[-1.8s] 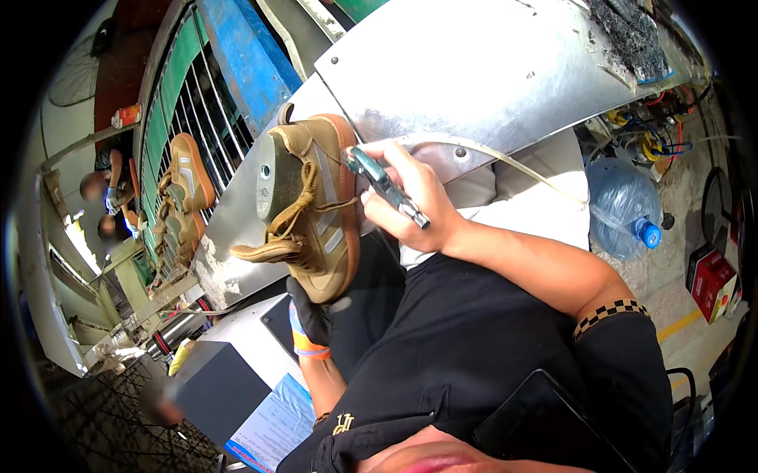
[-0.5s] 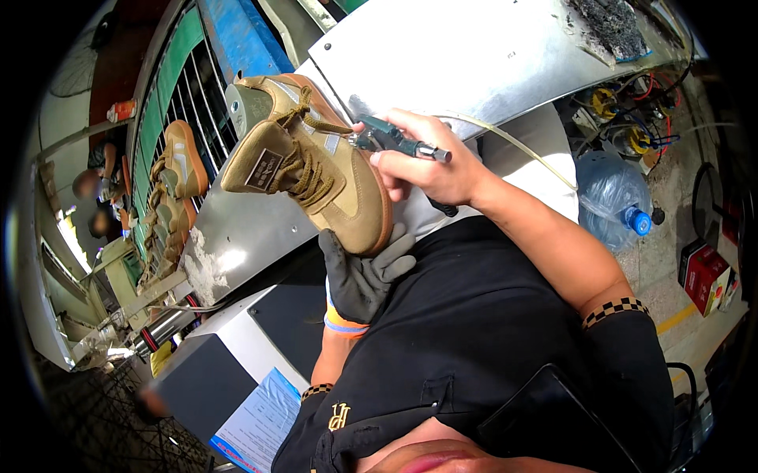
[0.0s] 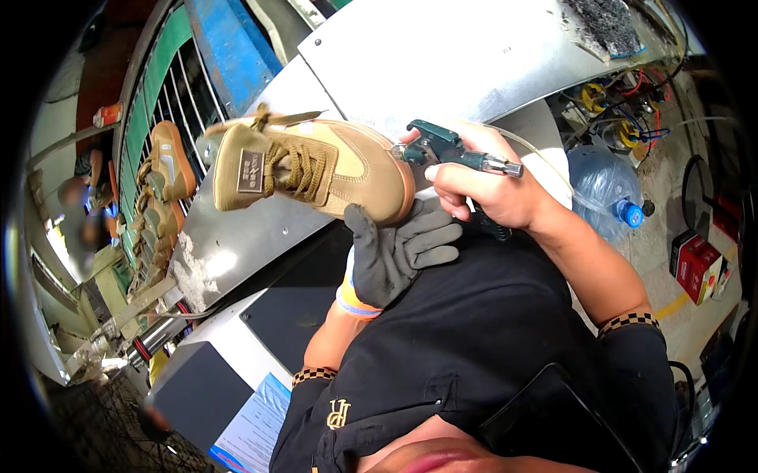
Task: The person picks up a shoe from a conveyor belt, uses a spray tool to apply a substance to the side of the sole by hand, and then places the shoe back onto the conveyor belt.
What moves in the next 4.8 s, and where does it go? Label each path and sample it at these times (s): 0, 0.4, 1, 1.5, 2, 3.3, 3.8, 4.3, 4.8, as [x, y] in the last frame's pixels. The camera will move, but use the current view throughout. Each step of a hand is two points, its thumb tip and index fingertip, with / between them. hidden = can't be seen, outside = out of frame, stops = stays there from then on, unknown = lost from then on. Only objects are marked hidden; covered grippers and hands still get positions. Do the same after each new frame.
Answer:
dark green spray gun: [448, 150] [476, 137] [428, 97] [396, 135] [506, 6] outside stops
tan sneaker with gum sole: [320, 169] [320, 159] [316, 166] [317, 173] outside outside stops
left hand: [342, 207]/[426, 197] [345, 140]/[464, 128] [277, 294]/[194, 259] [318, 266]/[243, 226] outside [455, 468]/outside [423, 436]/[414, 460] [436, 434]/[502, 435] [471, 430]/[547, 424]
right hand: [432, 172]/[404, 146] [453, 158]/[430, 119] [411, 116]/[389, 86] [389, 147]/[369, 106] [498, 5]/outside unknown

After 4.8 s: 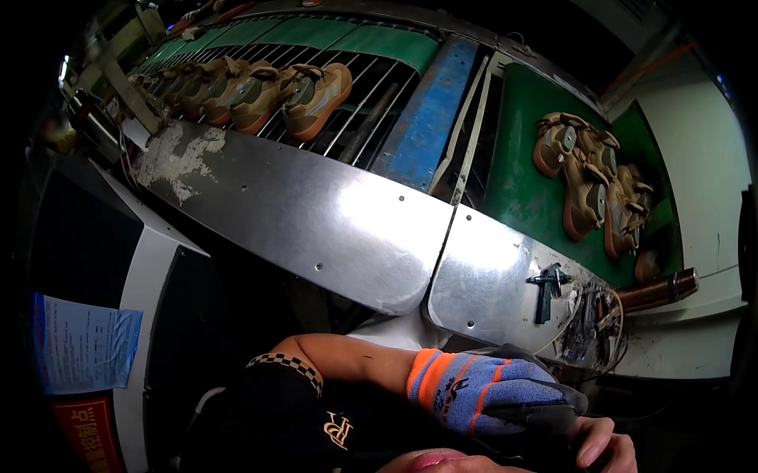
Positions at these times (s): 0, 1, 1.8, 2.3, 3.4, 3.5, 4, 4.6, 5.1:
dark green spray gun: [546, 289] [546, 289] [546, 289] [546, 289] [551, 357] [560, 358] [525, 313] [479, 325] [463, 301]
tan sneaker with gum sole: [316, 101] [316, 101] [312, 101] [367, 225] [501, 282] [501, 280] [468, 234] [386, 198] [363, 213]
left hand: [506, 445]/[555, 421] outside [311, 76]/[306, 72] [327, 280]/[352, 262] [507, 201]/[521, 127] [508, 199]/[522, 127] [485, 121]/[495, 101] [374, 87]/[386, 77] [302, 181]/[323, 170]

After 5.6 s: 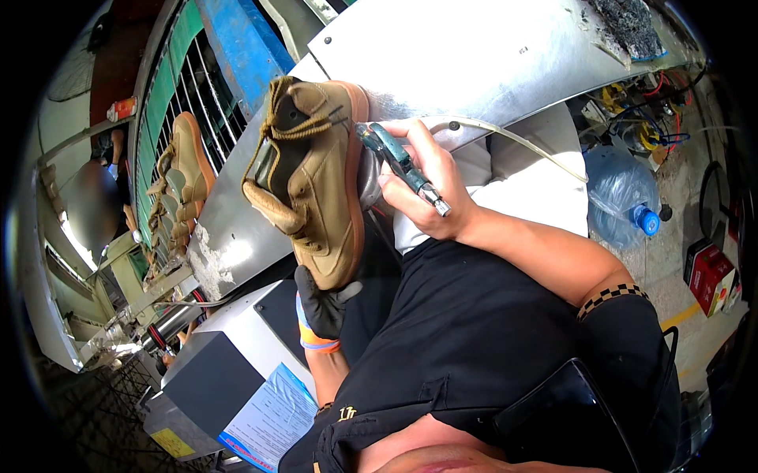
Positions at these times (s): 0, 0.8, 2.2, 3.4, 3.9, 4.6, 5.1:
dark green spray gun: [396, 158] [542, 143] outside [512, 1] [518, 1] [507, 4] [647, 70]
tan sneaker with gum sole: [314, 177] [361, 124] [331, 78] hidden outside hidden hidden
tan sneaker with gum sole: [187, 160] [187, 160] [187, 160] hidden [202, 138] [335, 184] [218, 202]
left hand: [296, 269]/[322, 247] [410, 152]/[510, 173] [307, 156]/[253, 137] unknown
right hand: [385, 178]/[381, 133] [522, 161]/[507, 141] outside [493, 17]/outside [498, 3]/outside [482, 2]/outside [626, 57]/[626, 38]

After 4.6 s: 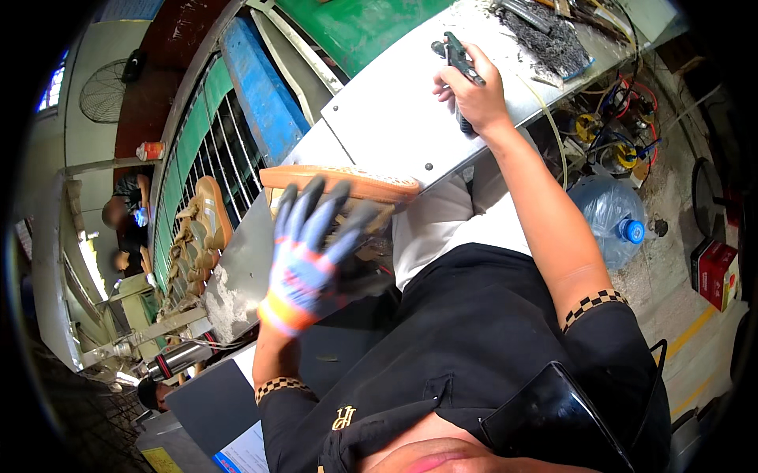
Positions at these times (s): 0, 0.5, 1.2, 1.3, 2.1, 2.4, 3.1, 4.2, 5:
dark green spray gun: [458, 65] [573, 82] [355, 109] [371, 117] [427, 164] [394, 168] [405, 185] [496, 160] [454, 116]
tan sneaker with gum sole: [341, 207] [258, 204] [291, 155] [292, 150] [297, 176] [303, 203] [342, 218] [374, 162] [347, 152]
left hand: [370, 268]/[364, 206] [160, 214]/[122, 185] [202, 110]/[191, 75] [198, 104]/[197, 73] [206, 172]/[230, 149] [249, 241]/[259, 223] [326, 281]/[367, 272] [402, 154]/[489, 156] [309, 224]/[269, 184]
right hand: [442, 67]/[443, 49] [557, 79]/[558, 63] [350, 138]/[312, 93] [366, 139]/[333, 98] [419, 182]/[406, 160] [386, 182]/[380, 154] [400, 198]/[392, 162] [478, 176]/[471, 144] [441, 130]/[431, 106]

